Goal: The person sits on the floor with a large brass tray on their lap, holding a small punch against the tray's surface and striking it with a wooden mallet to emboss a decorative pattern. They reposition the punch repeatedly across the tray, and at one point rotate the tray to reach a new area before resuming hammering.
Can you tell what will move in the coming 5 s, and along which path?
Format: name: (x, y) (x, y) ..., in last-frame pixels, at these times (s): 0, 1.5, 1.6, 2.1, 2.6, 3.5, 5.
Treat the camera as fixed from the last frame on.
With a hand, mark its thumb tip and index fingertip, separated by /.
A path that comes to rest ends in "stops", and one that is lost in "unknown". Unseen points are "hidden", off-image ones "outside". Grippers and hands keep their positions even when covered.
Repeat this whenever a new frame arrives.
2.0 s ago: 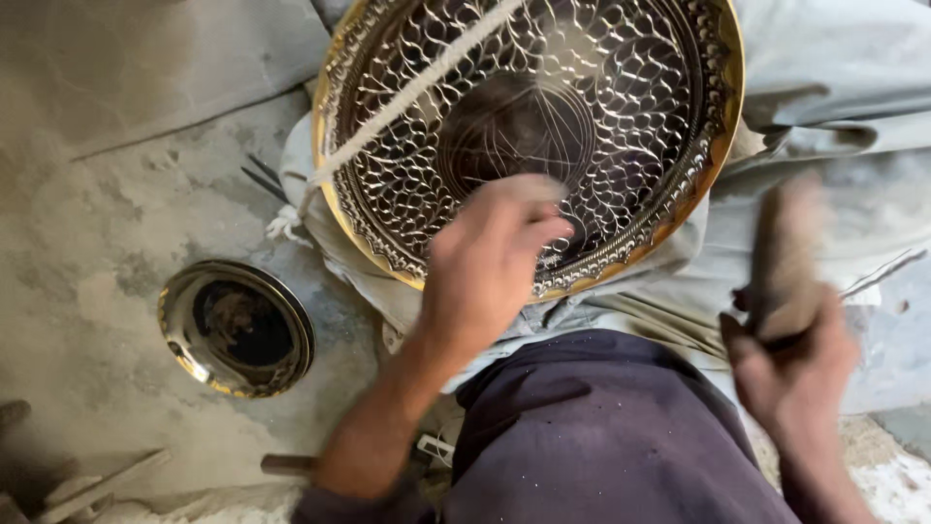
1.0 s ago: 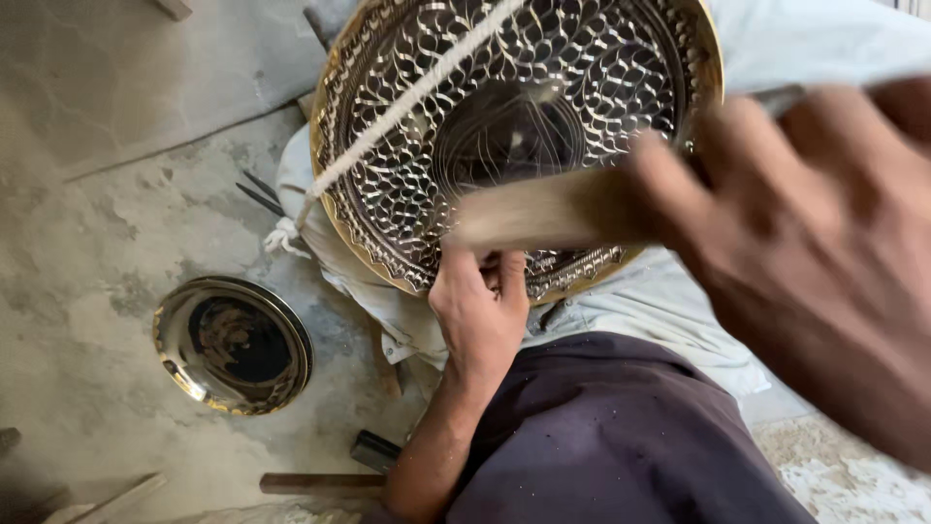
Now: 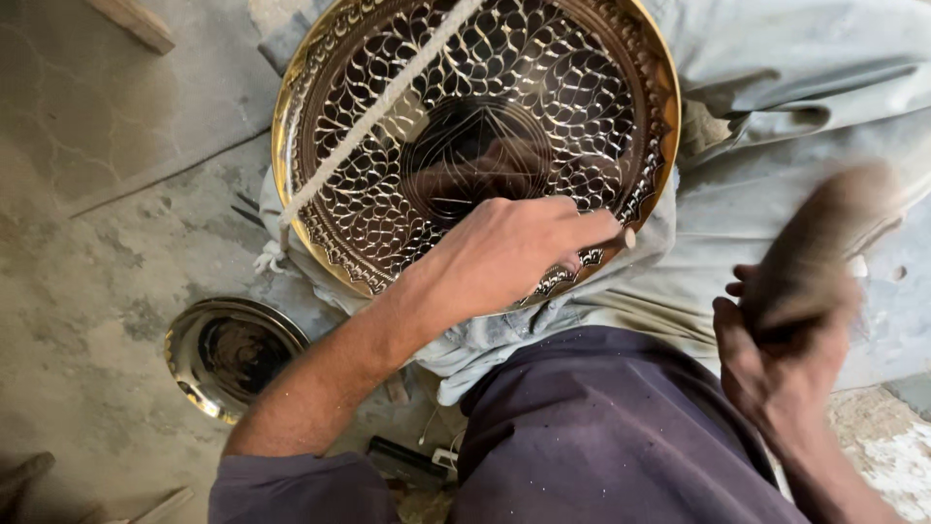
wooden mallet stick: (812, 255) (767, 145) (715, 227) (702, 336) (713, 260) (665, 167) (769, 280)
small metal punch: (612, 240) (565, 222) (581, 228) (621, 302) (614, 240) (479, 242) (621, 260)
left hand: (575, 254)/(618, 229) (567, 247)/(569, 209) (565, 253)/(584, 221) (584, 287)/(603, 286) (569, 255)/(614, 228) (521, 240)/(495, 242) (586, 258)/(616, 252)
right hand: (734, 292)/(812, 255) (816, 239)/(751, 156) (805, 284)/(770, 209) (726, 361)/(740, 312) (758, 298)/(764, 248) (771, 174)/(710, 110) (734, 312)/(762, 296)

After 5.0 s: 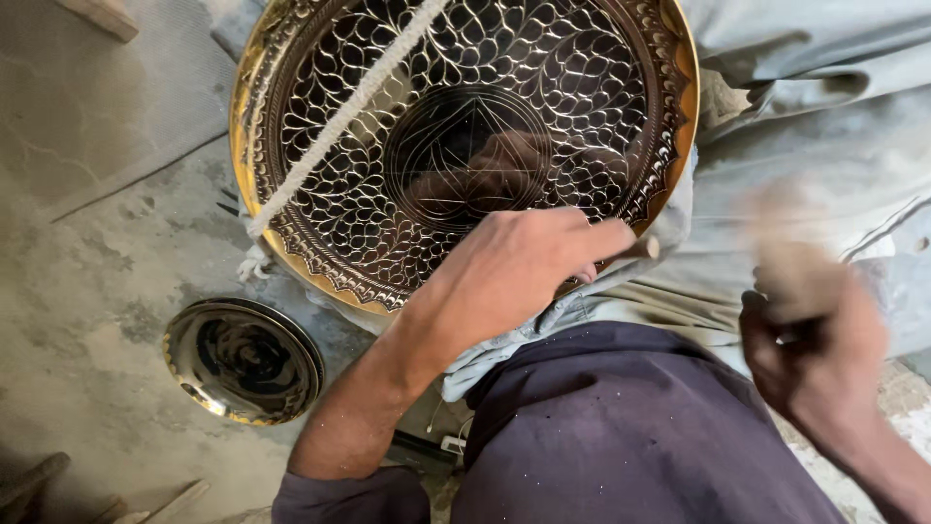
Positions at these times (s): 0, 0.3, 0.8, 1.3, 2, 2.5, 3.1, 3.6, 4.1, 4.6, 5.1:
wooden mallet stick: (793, 262) (736, 275) (865, 218) (720, 113) (604, 133) (599, 93) (756, 212) (792, 188) (853, 157) (624, 177) (654, 124)
small metal punch: (633, 249) (625, 252) (636, 218) (540, 203) (480, 247) (521, 210) (623, 220) (620, 197) (627, 198) (552, 228) (483, 255)
left hand: (595, 248)/(627, 240) (595, 245)/(625, 231) (592, 228)/(626, 209) (562, 228)/(549, 193) (528, 237)/(504, 243) (555, 228)/(531, 212) (585, 230)/(617, 209) (607, 229)/(608, 192) (587, 218)/(615, 199) (535, 230)/(520, 226) (530, 233)/(505, 241)
right hand: (754, 297)/(785, 281) (757, 314)/(770, 262) (785, 247)/(809, 222) (817, 154)/(753, 101) (727, 126)/(653, 41) (812, 132)/(726, 77) (820, 256)/(808, 191) (862, 231)/(869, 167) (820, 200)/(815, 146) (771, 144)/(747, 95) (747, 126)/(729, 87)

